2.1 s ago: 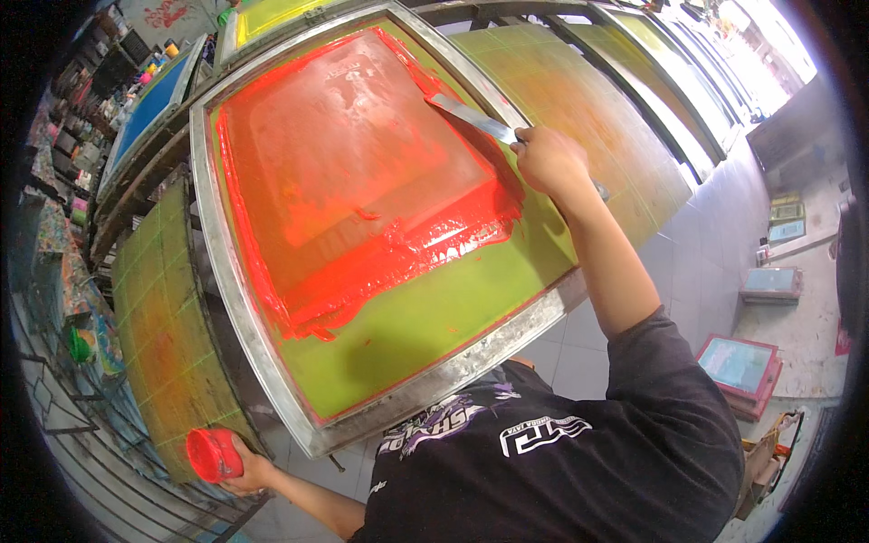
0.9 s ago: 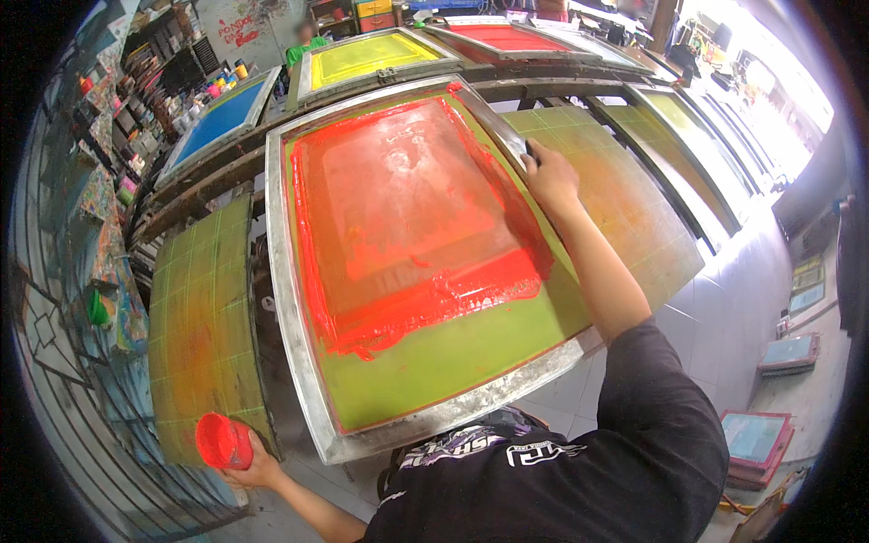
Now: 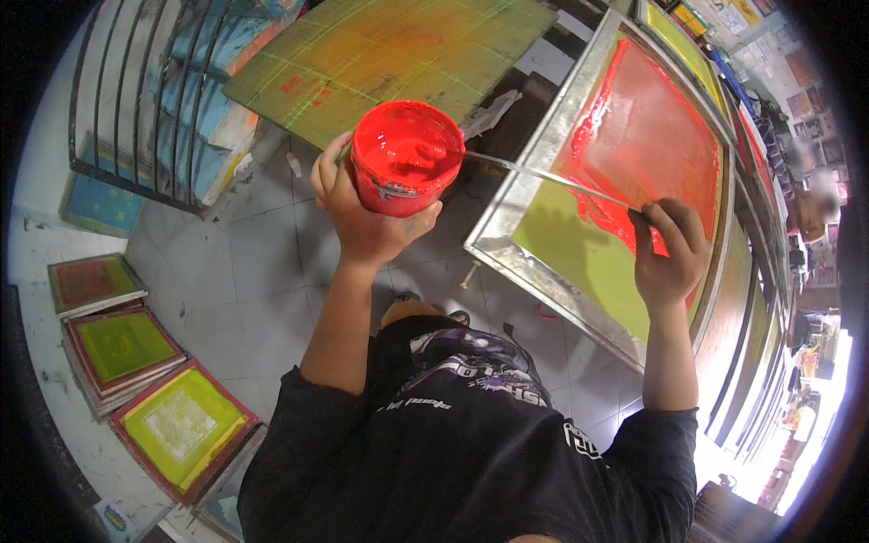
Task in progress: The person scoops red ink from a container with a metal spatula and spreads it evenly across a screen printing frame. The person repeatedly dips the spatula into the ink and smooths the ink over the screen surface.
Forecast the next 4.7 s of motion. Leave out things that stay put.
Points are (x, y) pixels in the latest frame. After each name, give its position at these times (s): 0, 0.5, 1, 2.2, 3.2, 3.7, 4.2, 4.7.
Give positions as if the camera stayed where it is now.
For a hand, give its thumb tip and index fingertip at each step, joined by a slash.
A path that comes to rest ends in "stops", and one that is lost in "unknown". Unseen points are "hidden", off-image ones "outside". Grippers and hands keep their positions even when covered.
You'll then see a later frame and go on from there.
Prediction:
red ink container: (405, 157) (375, 162) (385, 161) stops
long metal spatula: (570, 183) (531, 206) (538, 231) (487, 234) (552, 237) (492, 205) (455, 204) (423, 194)
left hand: (430, 203)/(375, 138) (402, 197)/(346, 146) (409, 197)/(361, 146) (409, 197)/(365, 145) (408, 197)/(366, 145) (413, 193)/(364, 140) stops
right hand: (638, 212)/(646, 202) (605, 250)/(587, 227) (600, 281)/(604, 255) (530, 281)/(524, 254) (573, 319)/(580, 270) (501, 308)/(500, 242) (475, 265)/(474, 225) (444, 258)/(431, 213)

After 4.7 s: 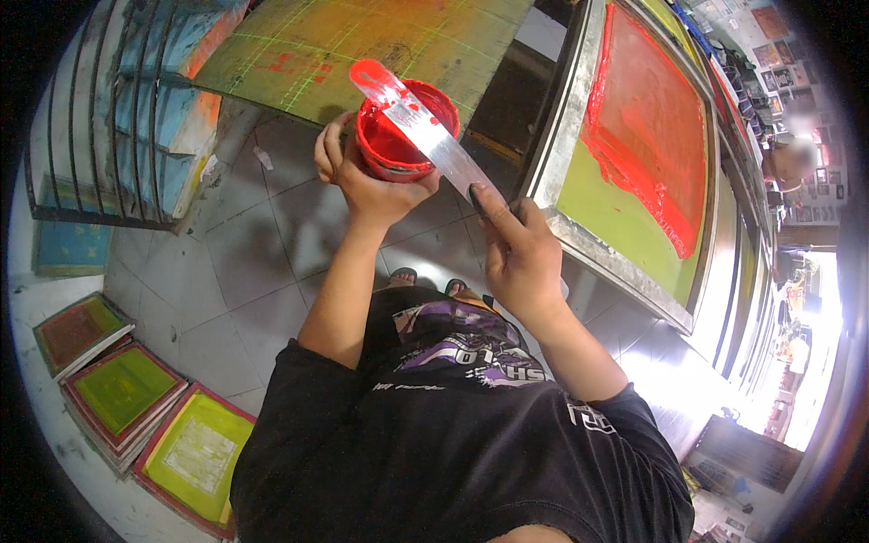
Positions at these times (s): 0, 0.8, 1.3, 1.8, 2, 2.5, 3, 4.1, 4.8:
long metal spatula: (459, 168) (511, 222) (536, 240) (579, 222) (516, 199) (486, 197) (508, 243) (518, 259) (545, 200)
right hand: (487, 234)/(474, 188) (549, 284)/(529, 243) (584, 305)/(557, 264) (601, 296)/(593, 253) (549, 252)/(530, 231) (495, 219)/(495, 246) (521, 265)/(527, 296) (542, 285)/(541, 314) (569, 275)/(562, 222)

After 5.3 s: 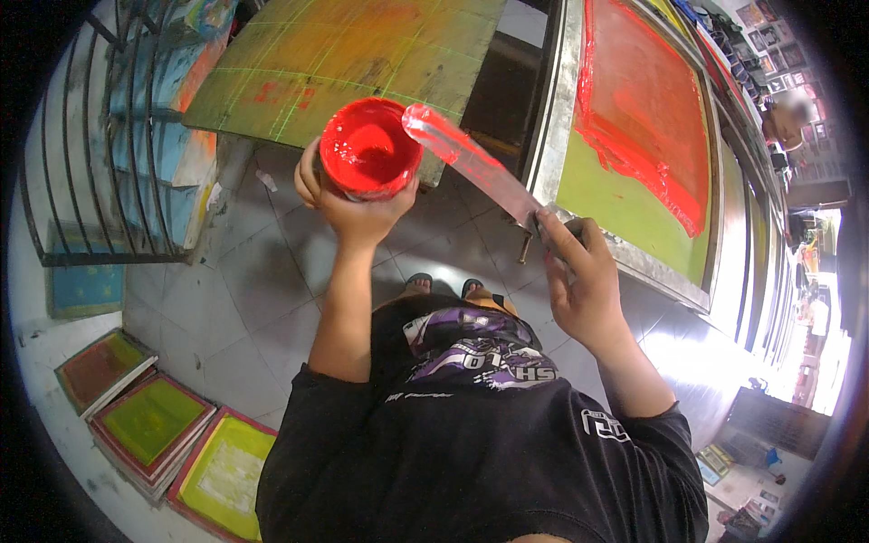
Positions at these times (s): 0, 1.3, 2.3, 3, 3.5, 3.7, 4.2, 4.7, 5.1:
red ink container: (369, 148) (394, 136) (412, 135) (411, 131) (412, 130) (411, 129) (410, 130) (399, 128) (376, 127)
long metal spatula: (519, 202) (520, 261) (557, 213) (503, 178) (560, 245) (563, 177) (593, 218) (611, 218) (655, 258)
left hand: (413, 174)/(331, 135) (433, 161)/(359, 127) (451, 171)/(354, 142) (455, 158)/(379, 118) (451, 159)/(381, 118) (450, 157)/(383, 118) (446, 159)/(384, 117) (436, 156)/(368, 117) (419, 150)/(336, 121)
right hand: (556, 259)/(538, 209) (527, 273)/(539, 301) (576, 271)/(554, 248) (521, 237)/(509, 189) (596, 292)/(577, 252) (587, 251)/(571, 206) (601, 274)/(592, 235) (612, 255)/(597, 231) (651, 285)/(664, 263)

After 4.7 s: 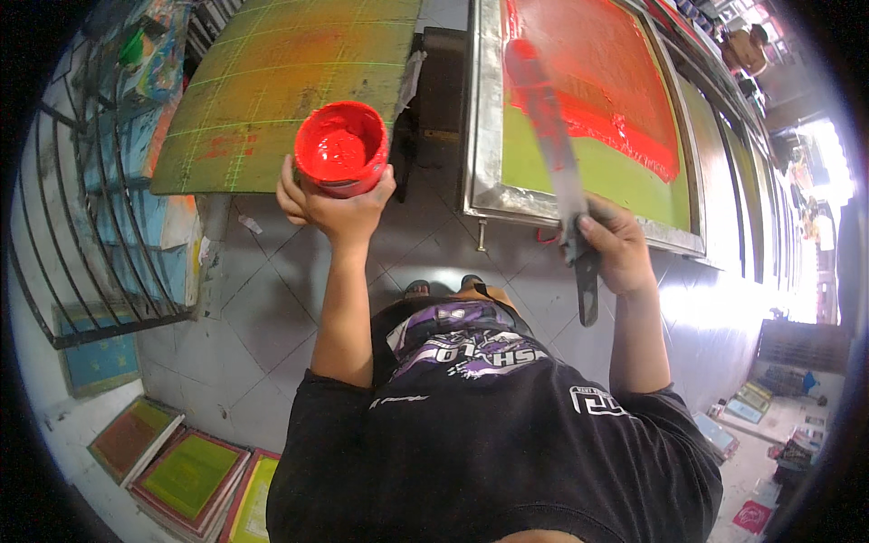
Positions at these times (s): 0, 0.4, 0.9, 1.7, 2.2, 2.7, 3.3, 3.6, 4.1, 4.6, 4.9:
red ink container: (341, 149) (321, 153) (286, 168) (246, 178) (231, 186) (235, 178) (218, 186) (226, 187) (242, 179) (242, 188) (233, 194)
long metal spatula: (566, 183) (631, 213) (686, 195) (697, 205) (700, 240) (692, 221) (693, 236) (692, 216) (687, 192) (681, 157) (668, 131)
left hand: (383, 167)/(309, 147) (367, 165)/(282, 158) (338, 163)/(266, 168) (297, 167)/(232, 194) (280, 170)/(216, 211) (290, 161)/(225, 199) (264, 174)/(204, 208) (272, 172)/(213, 207) (294, 164)/(230, 194) (288, 171)/(230, 201) (276, 181)/(227, 206)
right hand: (576, 220)/(556, 200) (632, 242)/(641, 217) (685, 221)/(693, 205) (707, 224)/(708, 213) (708, 256)/(709, 241) (697, 236)/(696, 224) (698, 253)/(698, 240) (697, 230)/(694, 220) (689, 202)/(687, 200) (683, 167)/(679, 161) (671, 141)/(667, 137)

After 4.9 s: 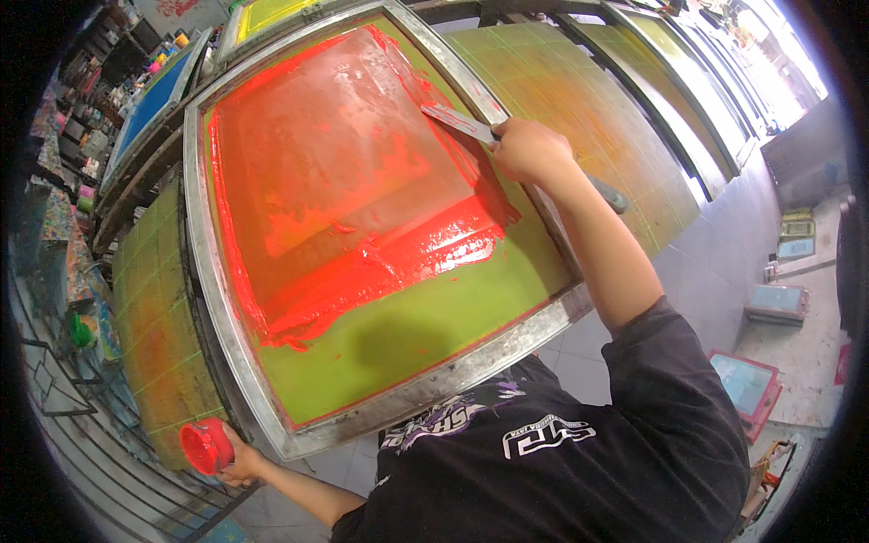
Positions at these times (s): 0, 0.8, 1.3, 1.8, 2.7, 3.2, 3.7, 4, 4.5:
red ink container: (206, 447) (207, 445) (210, 442) (216, 409) (217, 412) (217, 415) (207, 435) (182, 443) (195, 444)
long metal spatula: (489, 136) (484, 117) (444, 79) (299, 190) (251, 384) (293, 391) (529, 181) (588, 227) (606, 201)
left hand: (223, 424)/(209, 453) (224, 422)/(207, 446) (226, 417)/(209, 446) (242, 391)/(215, 424) (241, 401)/(201, 423) (237, 399)/(200, 424) (226, 415)/(200, 430) (206, 426)/(186, 441) (212, 427)/(195, 441)
right hand: (497, 150)/(497, 140) (491, 130)/(495, 126) (458, 97)/(458, 85) (356, 213)/(335, 189) (289, 388)/(250, 393) (324, 387)/(285, 387) (551, 213)/(540, 176) (616, 238)/(606, 206) (618, 212)/(605, 189)

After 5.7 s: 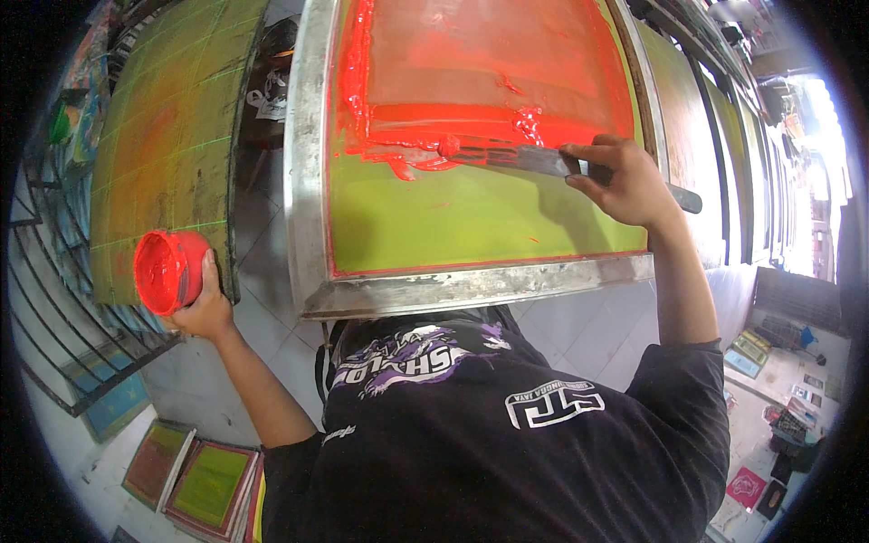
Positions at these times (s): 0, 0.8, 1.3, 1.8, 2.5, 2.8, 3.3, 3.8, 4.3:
red ink container: (171, 271) (178, 260) (196, 238) stops
long metal spatula: (559, 163) (488, 120) (275, 103) (239, 148) (233, 153) (239, 149) (259, 153) (261, 162) (256, 126)
left hand: (205, 250)/(164, 262) (216, 245)/(167, 261) (240, 230)/(170, 255) stops
right hand: (575, 180)/(568, 155) (512, 145)/(503, 112) (338, 108)/(282, 80) (271, 120)/(231, 142) (264, 124)/(221, 145) (280, 122)/(223, 136) (289, 163)/(261, 137) (270, 161)/(284, 170) (294, 139)/(257, 108)

